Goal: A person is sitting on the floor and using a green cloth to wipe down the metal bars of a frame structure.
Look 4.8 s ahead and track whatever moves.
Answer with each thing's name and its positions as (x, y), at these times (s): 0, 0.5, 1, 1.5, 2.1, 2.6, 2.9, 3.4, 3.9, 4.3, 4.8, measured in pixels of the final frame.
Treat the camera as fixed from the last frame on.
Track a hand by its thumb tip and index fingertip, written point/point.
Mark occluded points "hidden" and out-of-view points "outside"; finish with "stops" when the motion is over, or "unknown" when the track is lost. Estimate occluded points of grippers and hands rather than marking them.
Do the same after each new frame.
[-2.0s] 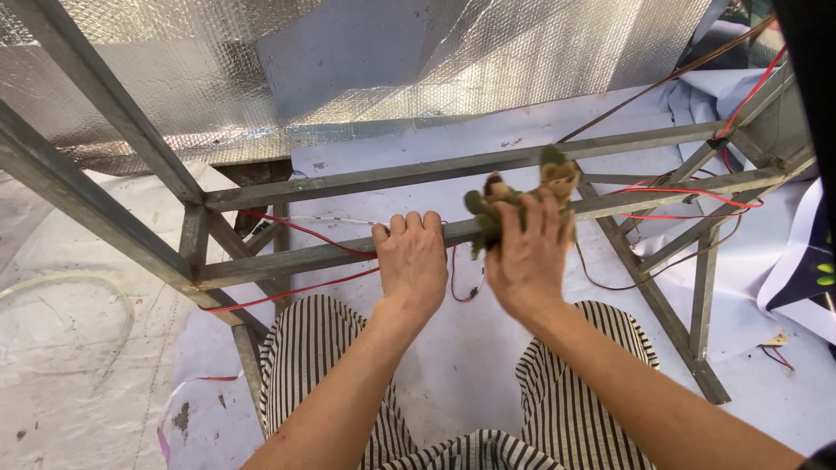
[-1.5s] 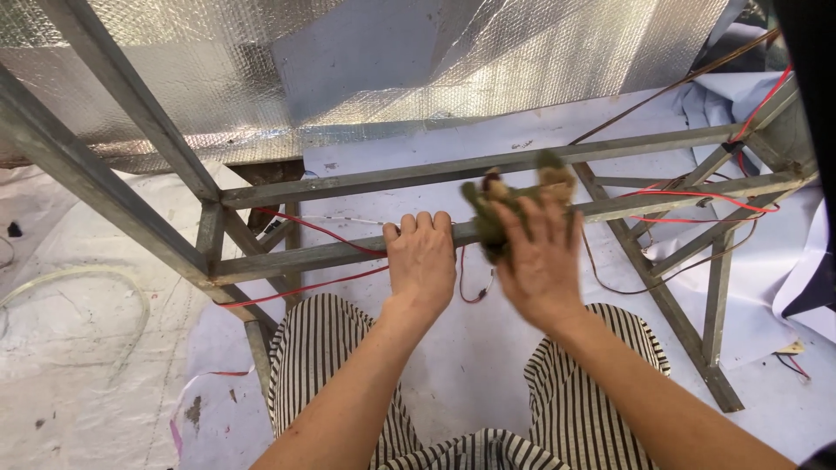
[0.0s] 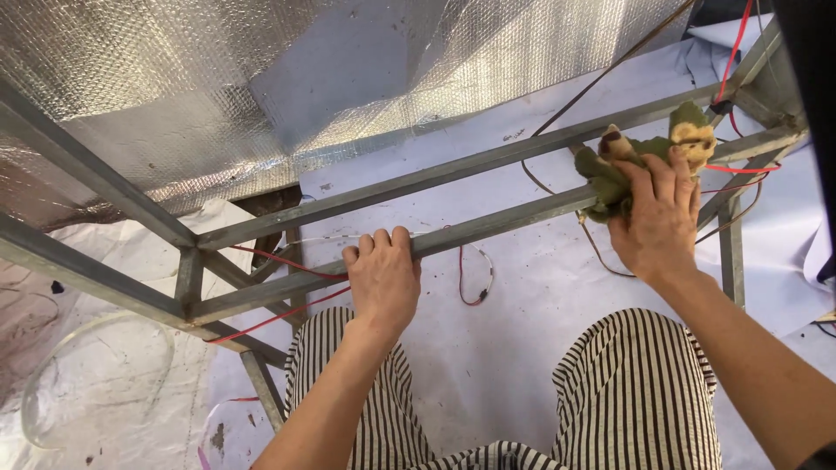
green and tan cloth: (643, 164) (621, 171) (444, 222) (506, 206) (503, 210) (445, 223) (496, 208) (452, 222) (389, 236) (351, 250) (348, 253)
left hand: (410, 259)/(400, 248) (404, 256)/(396, 246) (402, 261)/(398, 247) (398, 262)/(397, 249) (396, 260)/(396, 249) (402, 264)/(397, 249) (402, 261)/(401, 249) (399, 263)/(398, 246) (294, 313)/(281, 281) (255, 280)/(237, 266) (290, 273)/(273, 257)
right hand: (621, 218)/(624, 162) (601, 218)/(597, 171) (434, 280)/(416, 230) (495, 264)/(481, 209) (494, 264)/(479, 209) (447, 277)/(423, 233) (486, 262)/(476, 213) (441, 269)/(424, 230) (388, 281)/(359, 244) (358, 296)/(321, 255) (355, 305)/(305, 259)

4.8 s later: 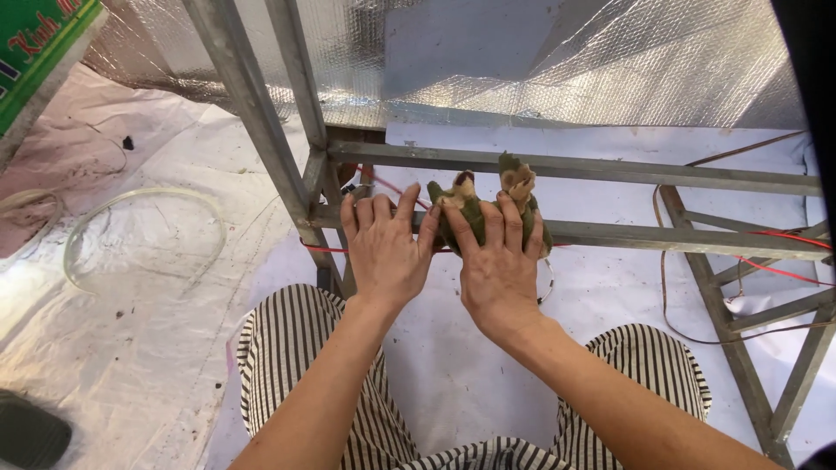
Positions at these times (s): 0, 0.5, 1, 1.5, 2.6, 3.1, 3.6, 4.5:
green and tan cloth: (489, 211) (564, 211) (469, 149) (355, 197) (362, 215) (358, 220) (350, 195) (363, 214)
left hand: (439, 210)/(413, 190) (436, 204)/(410, 197) (303, 163)/(219, 157) (308, 145)/(307, 156) (308, 149)/(302, 147) (307, 145)/(303, 146) (307, 143)/(300, 148) (317, 147)/(310, 144)
right hand: (472, 263)/(449, 203) (548, 257)/(531, 202) (523, 158)/(499, 110) (364, 228)/(345, 182) (363, 230)/(364, 191) (346, 231)/(357, 196) (373, 234)/(343, 181) (356, 232)/(365, 192)

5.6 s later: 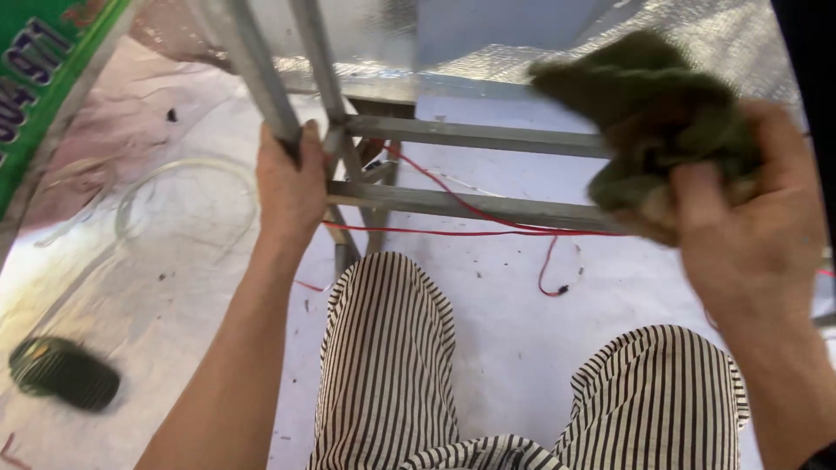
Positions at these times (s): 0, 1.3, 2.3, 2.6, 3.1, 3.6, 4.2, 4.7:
green and tan cloth: (660, 131) (693, 221) (643, 167) (652, 166) (509, 145) (655, 167) (573, 153) (615, 151)
left hand: (312, 128)/(306, 129) (559, 274)/(560, 197) (504, 159)/(487, 86) (480, 175)/(456, 134) (476, 169)/(452, 125) (463, 166)/(447, 122) (453, 153)/(447, 128) (449, 145)/(450, 138)
right hand: (694, 169)/(712, 116) (685, 255)/(680, 208) (633, 193)/(647, 138) (639, 193)/(657, 137) (507, 171)/(496, 122) (646, 193)/(656, 138) (574, 172)/(573, 126) (616, 169)/(610, 127)

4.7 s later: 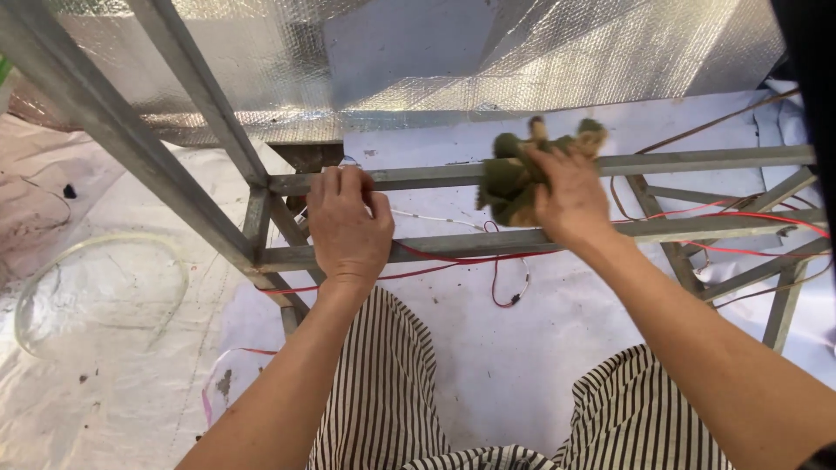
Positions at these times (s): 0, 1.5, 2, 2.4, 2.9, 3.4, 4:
green and tan cloth: (536, 174) (376, 170) (445, 185) (532, 183) (522, 182) (516, 184) (430, 187)
left hand: (372, 193)/(371, 187) (369, 173)/(352, 160) (379, 185)/(364, 176) (375, 187)/(364, 177) (372, 193)/(362, 179) (371, 195)/(361, 179) (368, 198)/(359, 181)
right hand: (540, 191)/(527, 151) (382, 209)/(371, 179) (463, 198)/(440, 165) (539, 191)/(523, 152) (512, 205)/(512, 156) (514, 201)/(505, 157) (450, 219)/(427, 180)

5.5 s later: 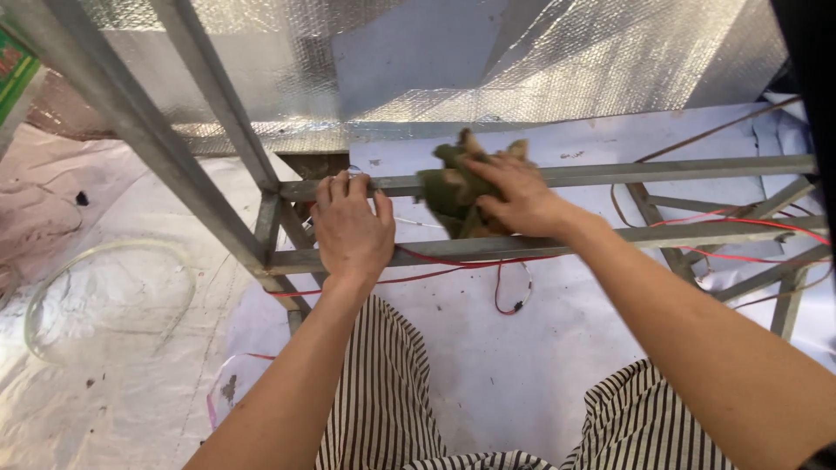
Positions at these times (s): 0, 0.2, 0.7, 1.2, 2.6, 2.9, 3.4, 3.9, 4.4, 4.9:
green and tan cloth: (473, 187) (559, 184) (481, 189) (504, 188) (494, 187) (398, 184) (353, 176) (500, 187) (581, 175) (633, 243)
left hand: (379, 196)/(368, 182) (376, 197)/(368, 180) (376, 201)/(368, 181) (376, 201)/(368, 182) (376, 204)/(368, 183) (360, 198)/(346, 151) (367, 180)/(347, 157) (381, 186)/(372, 182) (379, 197)/(374, 183) (377, 199)/(372, 183)
right hand: (479, 202)/(464, 162) (556, 194)/(552, 154) (488, 218)/(476, 171) (501, 212)/(498, 170) (499, 212)/(486, 167) (389, 216)/(361, 186) (361, 220)/(337, 186) (513, 196)/(487, 161) (602, 182)/(577, 154) (602, 242)/(612, 223)

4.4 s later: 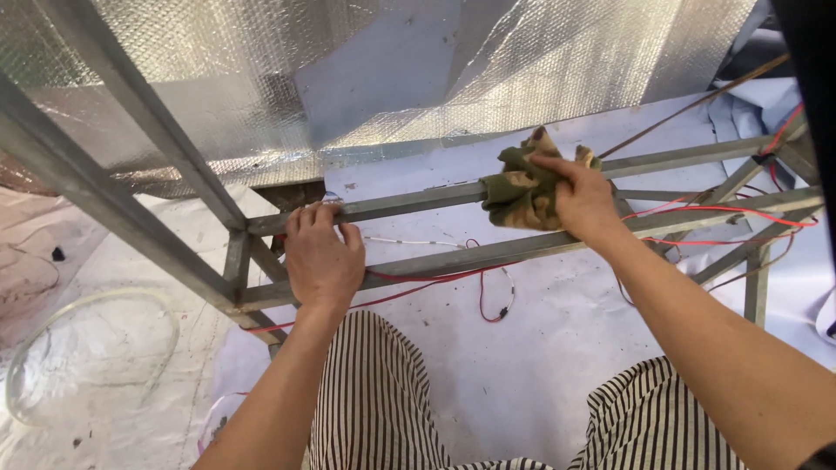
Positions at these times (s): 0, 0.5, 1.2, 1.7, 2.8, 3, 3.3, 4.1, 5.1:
green and tan cloth: (538, 181) (589, 244) (625, 241) (651, 228) (492, 253) (438, 265) (419, 266) (514, 263) (558, 251)
left hand: (343, 225)/(337, 211) (342, 227)/(336, 211) (528, 219)/(490, 204) (516, 223)/(493, 229) (357, 215)/(333, 190) (352, 213)/(337, 197) (357, 214)/(353, 215) (385, 238)/(379, 243) (416, 251)/(394, 259)
right hand: (559, 186)/(531, 163) (559, 246)/(567, 226) (623, 249)/(610, 206) (653, 237)/(637, 205) (483, 277)/(477, 238) (410, 300)/(408, 250) (381, 308)/(381, 253) (501, 268)/(499, 236) (531, 238)/(546, 231)

